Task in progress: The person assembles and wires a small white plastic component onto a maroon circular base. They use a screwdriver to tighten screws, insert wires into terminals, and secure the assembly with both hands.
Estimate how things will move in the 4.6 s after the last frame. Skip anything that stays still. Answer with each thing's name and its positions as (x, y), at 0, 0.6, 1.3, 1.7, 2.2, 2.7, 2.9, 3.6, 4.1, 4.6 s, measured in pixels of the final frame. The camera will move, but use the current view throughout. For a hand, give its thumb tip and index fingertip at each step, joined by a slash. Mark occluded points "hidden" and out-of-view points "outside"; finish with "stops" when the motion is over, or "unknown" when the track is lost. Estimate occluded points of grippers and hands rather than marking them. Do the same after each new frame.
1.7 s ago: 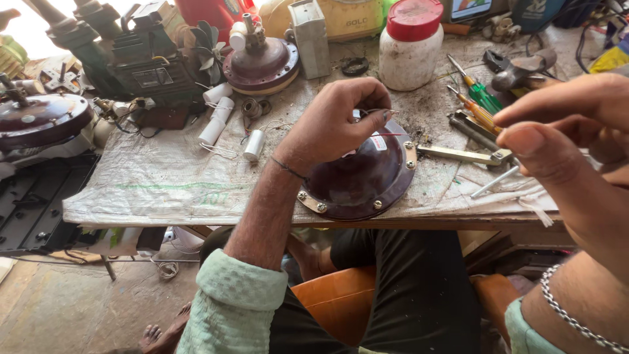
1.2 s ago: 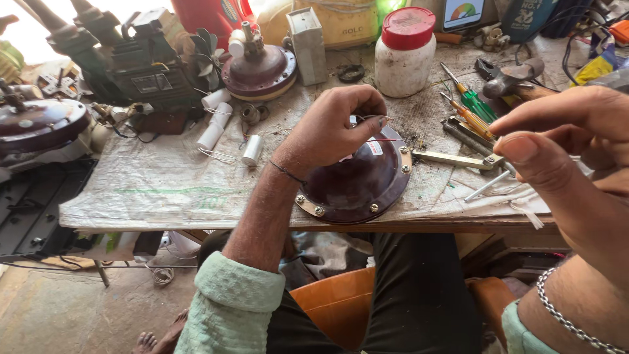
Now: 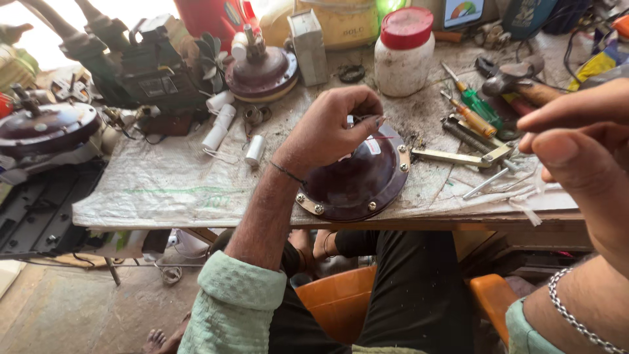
right hand: (545, 147)/(536, 125) (572, 145)/(553, 123) (584, 159)/(562, 131) (589, 158)/(560, 130) (470, 132)/(480, 114) (387, 121)/(396, 106) (390, 121)/(394, 109) (384, 122)/(389, 107) (397, 104)/(391, 124) (392, 124)/(390, 111)

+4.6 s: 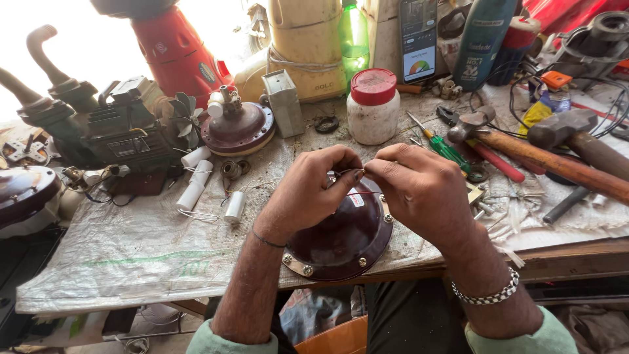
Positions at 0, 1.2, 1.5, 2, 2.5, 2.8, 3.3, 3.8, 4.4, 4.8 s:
white and yellow wire pair: (352, 171) (356, 177) (357, 178) (356, 176) (347, 192) (347, 197) (345, 199) (343, 192) stops
left hand: (358, 176)/(358, 166) (361, 185)/(363, 175) (365, 188)/(364, 176) (361, 184)/(363, 172) (343, 222)/(334, 169) (336, 216)/(336, 172) (332, 218)/(335, 176) (340, 200)/(335, 175) (319, 218)/(332, 174) (323, 218)/(332, 176)
right hand: (371, 174)/(368, 162) (377, 181)/(371, 185) (377, 177)/(377, 185) (380, 183)/(374, 174) (362, 196)/(363, 185) (360, 207)/(359, 195) (366, 232)/(358, 221) (360, 223)/(354, 210) (351, 216)/(342, 202) (350, 219)/(342, 202)

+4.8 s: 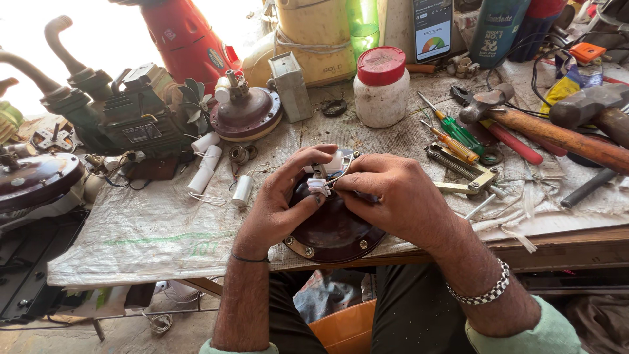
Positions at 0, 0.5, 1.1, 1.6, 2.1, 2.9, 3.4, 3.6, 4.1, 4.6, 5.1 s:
right hand: (346, 199)/(338, 184) (346, 196)/(339, 182) (344, 196)/(337, 183) (346, 194)/(340, 180) (344, 193)/(344, 181) (344, 193)/(342, 181) (342, 193)/(343, 182) (342, 193)/(341, 181) (341, 194)/(340, 183) (343, 193)/(341, 180) (351, 191)/(351, 181)

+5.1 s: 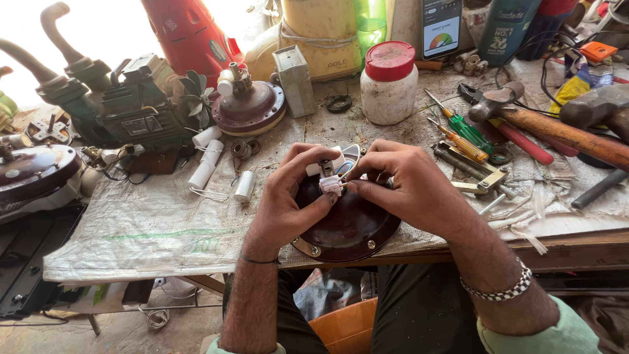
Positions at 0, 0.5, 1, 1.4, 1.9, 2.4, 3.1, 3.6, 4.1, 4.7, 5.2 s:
thin red wire: hidden (361, 179) (379, 169) (378, 170) (378, 175) (375, 173) (369, 159) (372, 167) (371, 160) (368, 160) (365, 163)
left hand: (331, 200)/(337, 155) (329, 198)/(334, 154) (374, 179)/(380, 165) (374, 178)/(374, 168) (372, 176)/(373, 166) (373, 180)/(367, 174) (371, 172)/(373, 160) (368, 174)/(366, 169) (369, 172)/(367, 167) stops
right hand: (355, 189)/(355, 179) (375, 195)/(375, 170) (388, 168)/(388, 155) (387, 165)/(394, 161) (404, 138)/(399, 137) (384, 169)/(386, 158) (384, 167)/(379, 155) (385, 151)/(389, 156) (378, 166)/(382, 152) (379, 169)/(379, 151) (376, 166)/(374, 159)

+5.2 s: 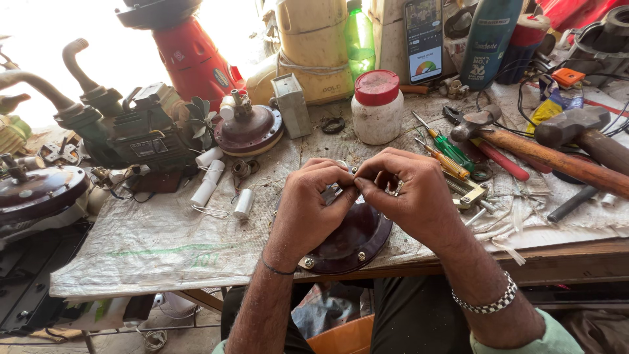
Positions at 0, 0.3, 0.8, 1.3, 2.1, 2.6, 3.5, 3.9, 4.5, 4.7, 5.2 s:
thin red wire: (353, 181) (352, 185) (353, 190) (344, 203) (340, 197) stops
left hand: (356, 191)/(354, 182) (356, 192)/(358, 172) (338, 218)/(332, 165) (331, 214)/(330, 170) (328, 217)/(331, 172) (325, 216)/(335, 174) (324, 216)/(331, 174) stops
right hand: (362, 184)/(361, 177) (362, 180)/(361, 172) (365, 189)/(364, 180) (356, 223)/(340, 214) (349, 205)/(360, 178) stops

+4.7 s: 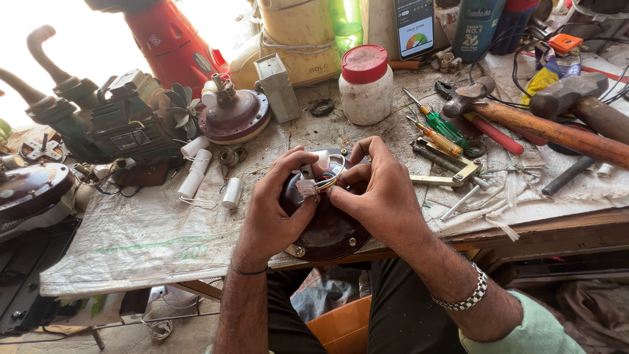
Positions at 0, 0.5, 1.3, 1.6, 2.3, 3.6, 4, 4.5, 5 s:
white and yellow wire pair: (331, 178) (331, 177) (330, 178) (330, 178) (330, 178) (331, 176) (330, 174) (310, 154) (310, 154)
left hand: (314, 198)/(315, 157) (315, 200)/(316, 158) (311, 200)/(313, 157) (311, 200)/(314, 158) (313, 200)/(315, 157) (313, 204)/(310, 156) (315, 205)/(310, 156) (320, 206)/(303, 155) (320, 203)/(302, 157)
right hand: (334, 192)/(351, 162) (336, 193)/(351, 162) (334, 192)/(352, 162) (334, 193)/(352, 162) (333, 195)/(350, 162) (333, 191)/(353, 159) (336, 187)/(356, 155) (359, 169)/(378, 139) (356, 176)/(367, 147)

